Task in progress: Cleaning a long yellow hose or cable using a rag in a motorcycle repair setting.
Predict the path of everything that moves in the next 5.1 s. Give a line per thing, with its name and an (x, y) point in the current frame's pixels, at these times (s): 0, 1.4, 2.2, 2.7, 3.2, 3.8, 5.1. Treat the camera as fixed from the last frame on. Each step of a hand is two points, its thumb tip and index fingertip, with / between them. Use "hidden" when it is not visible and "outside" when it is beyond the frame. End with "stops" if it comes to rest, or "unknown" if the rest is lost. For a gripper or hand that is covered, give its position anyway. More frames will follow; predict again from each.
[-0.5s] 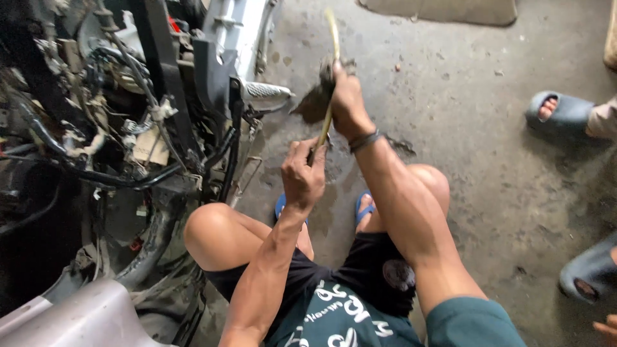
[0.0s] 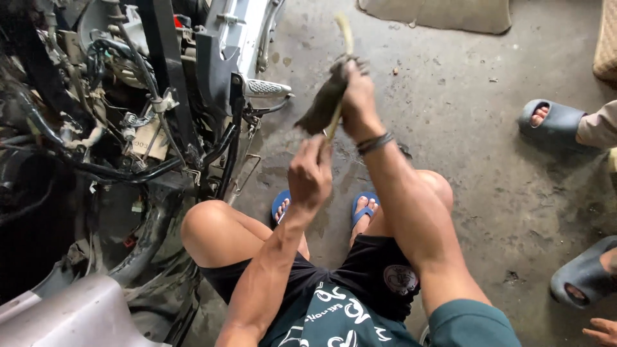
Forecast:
long yellow hose: (335, 120) (356, 123) (340, 112) (348, 111) (345, 107) (346, 113) (341, 116)
dirty gray rag: (328, 96) (361, 75) (337, 100) (350, 88) (346, 87) (350, 92) (346, 97)
left hand: (326, 141)/(326, 139) (341, 163)/(343, 163) (332, 133)/(335, 137) (335, 138)/(338, 142) (333, 134)/(335, 141) (337, 134)/(337, 134) (330, 139)/(339, 141)
right hand: (343, 67)/(330, 76) (373, 52)/(365, 71) (340, 84)/(336, 94) (350, 76)/(342, 86) (340, 77)/(334, 86) (346, 87)/(342, 95) (352, 79)/(349, 77)

